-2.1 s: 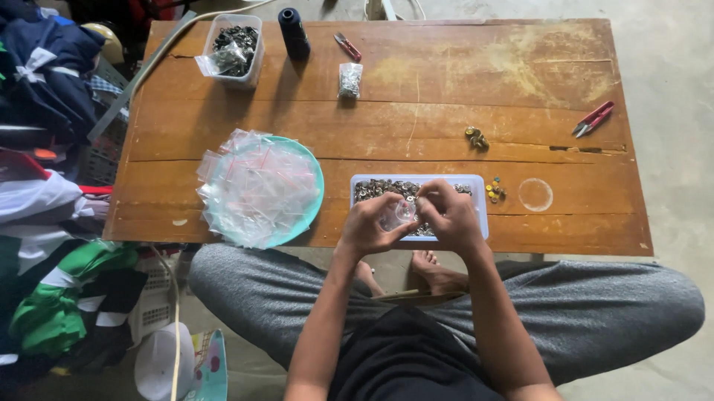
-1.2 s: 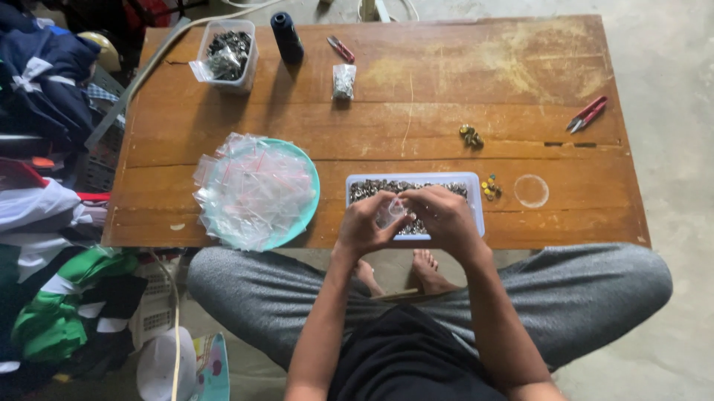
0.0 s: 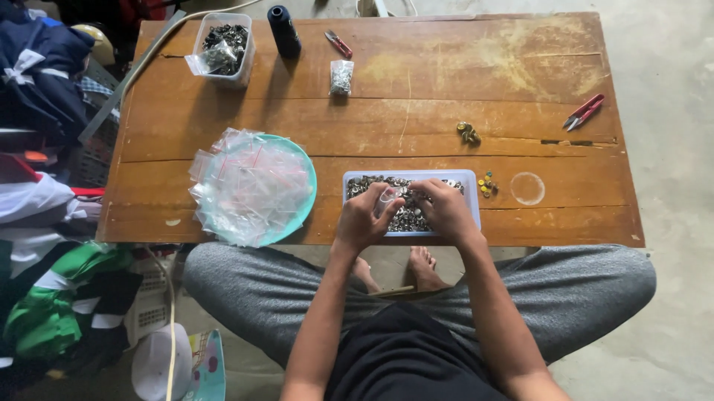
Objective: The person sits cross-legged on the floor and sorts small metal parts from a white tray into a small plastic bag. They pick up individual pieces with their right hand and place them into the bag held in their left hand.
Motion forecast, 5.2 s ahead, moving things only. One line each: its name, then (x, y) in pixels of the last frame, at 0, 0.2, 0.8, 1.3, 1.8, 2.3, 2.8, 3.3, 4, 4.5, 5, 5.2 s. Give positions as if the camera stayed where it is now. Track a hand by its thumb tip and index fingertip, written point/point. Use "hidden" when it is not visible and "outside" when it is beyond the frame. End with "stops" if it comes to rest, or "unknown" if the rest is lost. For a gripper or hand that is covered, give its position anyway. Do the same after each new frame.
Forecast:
right hand: (416, 200)/(407, 186) (412, 191)/(407, 180) (428, 182)/(413, 175) (428, 187)/(417, 175) (427, 191)/(417, 181) (421, 192)/(416, 185) (420, 191)/(415, 183) (408, 190)/(411, 177) (409, 197)/(409, 183) (405, 199)/(401, 190) (407, 193)/(402, 189) (407, 194)/(402, 189)

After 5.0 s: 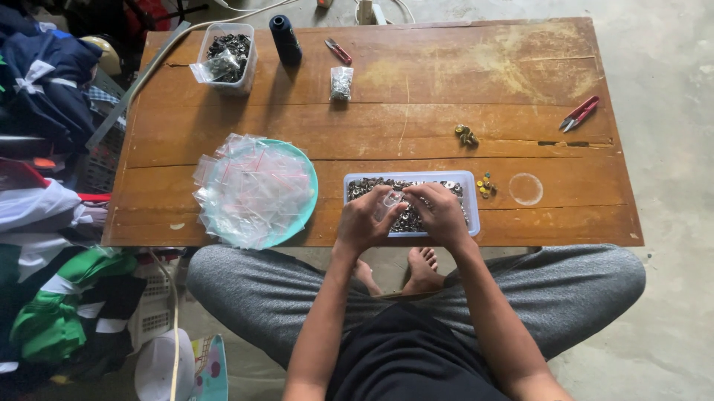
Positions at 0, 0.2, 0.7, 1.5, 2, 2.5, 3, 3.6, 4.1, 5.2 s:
right hand: (406, 196)/(402, 192) (407, 197)/(401, 192) (408, 202)/(402, 195) (405, 196)/(401, 191) (414, 189)/(412, 182) (398, 210)/(392, 188) (407, 203)/(400, 191) (407, 196)/(411, 191) (408, 195)/(406, 190) (416, 188)/(411, 189)

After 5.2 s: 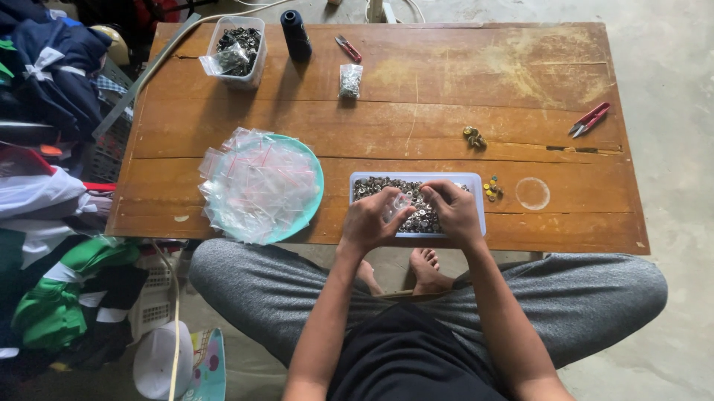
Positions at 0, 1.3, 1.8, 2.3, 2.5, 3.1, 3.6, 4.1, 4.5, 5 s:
small clear plastic zip bag: (397, 206) (377, 197) (376, 199) (381, 196) (386, 197) (381, 196) (398, 204) (399, 210) (398, 206) (404, 208)
left hand: (412, 210)/(400, 199) (394, 194)/(385, 189) (397, 197)/(384, 191) (399, 200)/(389, 195) (405, 200)/(397, 194) (400, 193)/(396, 189) (419, 210)/(408, 200) (421, 220)/(412, 203) (418, 218)/(408, 199) (418, 222)/(414, 211)
right hand: (423, 188)/(418, 189) (393, 207)/(389, 193) (397, 222)/(394, 218) (416, 209)/(418, 203) (421, 209)/(425, 204) (424, 207)/(431, 206) (422, 203)/(427, 195) (410, 202)/(406, 199) stops

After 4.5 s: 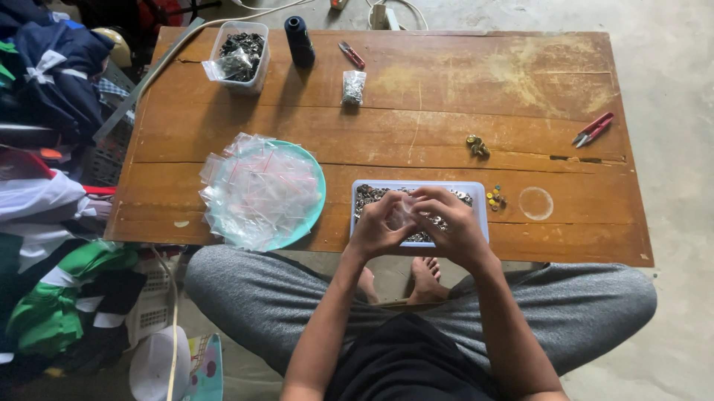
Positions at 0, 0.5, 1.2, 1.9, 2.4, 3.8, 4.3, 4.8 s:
small clear plastic zip bag: (402, 213) (408, 215) (406, 212) (406, 212) (407, 208) (397, 200) (393, 198) (392, 196)
left hand: (422, 225)/(412, 206) (422, 229)/(418, 218) (422, 232)/(417, 213) (426, 231)/(420, 216) (423, 227)/(425, 216) (410, 207)/(412, 192) (407, 201)/(408, 189) (405, 197)/(407, 187)
right hand: (411, 215)/(411, 212) (416, 215)/(413, 209) (419, 212)/(416, 209) (419, 209)/(415, 208) (422, 204)/(413, 199) (426, 214)/(429, 192) (416, 213)/(410, 201) (426, 201)/(419, 193)

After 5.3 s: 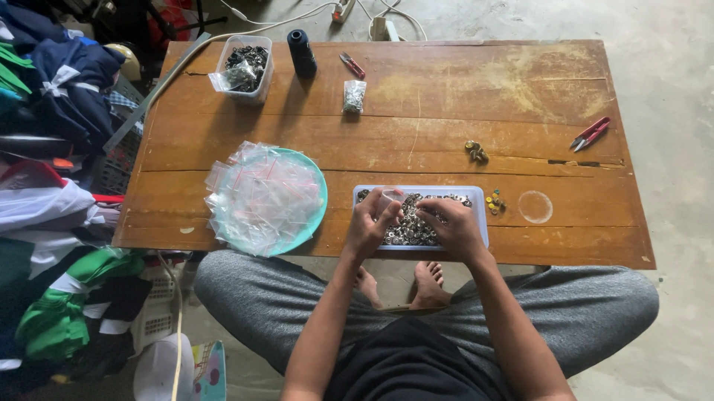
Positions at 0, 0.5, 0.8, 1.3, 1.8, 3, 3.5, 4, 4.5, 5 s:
small clear plastic zip bag: (389, 203) (388, 203) (389, 201) (391, 201) (396, 202) (408, 220) (407, 220) (393, 206) stops
left hand: (401, 205)/(403, 195) (401, 204)/(403, 195) (401, 202)/(403, 192) (402, 200)/(404, 192) (408, 205)/(407, 196) (425, 228)/(418, 209) (424, 229)/(418, 210) (405, 207)/(406, 200) (407, 208)/(406, 200) (412, 212)/(410, 202)
right hand: (418, 214)/(415, 206) (419, 212)/(417, 206) (416, 217)/(419, 205) (420, 212)/(420, 206) (426, 206)/(423, 202) (430, 206)/(427, 199) (422, 215)/(421, 212) stops

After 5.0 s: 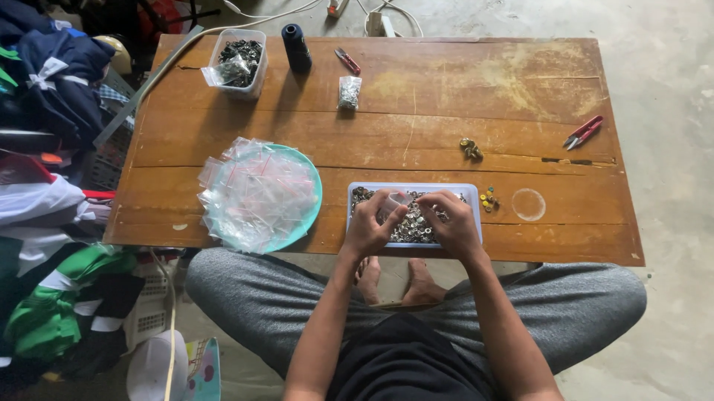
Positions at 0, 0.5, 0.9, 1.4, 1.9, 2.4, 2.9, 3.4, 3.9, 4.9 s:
small clear plastic zip bag: (394, 206) (397, 208) (401, 212) (404, 218) (393, 206) stops
left hand: (410, 208)/(408, 199) (413, 213)/(411, 199) (416, 221)/(411, 204) (419, 232)/(413, 212) (409, 211)/(409, 200) (404, 207)/(406, 197) stops
right hand: (418, 208)/(415, 202) (422, 205)/(421, 200) (421, 207)/(419, 202) (421, 216)/(424, 206) (423, 203)/(420, 199) (421, 202)/(426, 193) (405, 224)/(404, 206) (401, 210)/(411, 203) (405, 198)/(408, 195) (417, 184)/(417, 194)

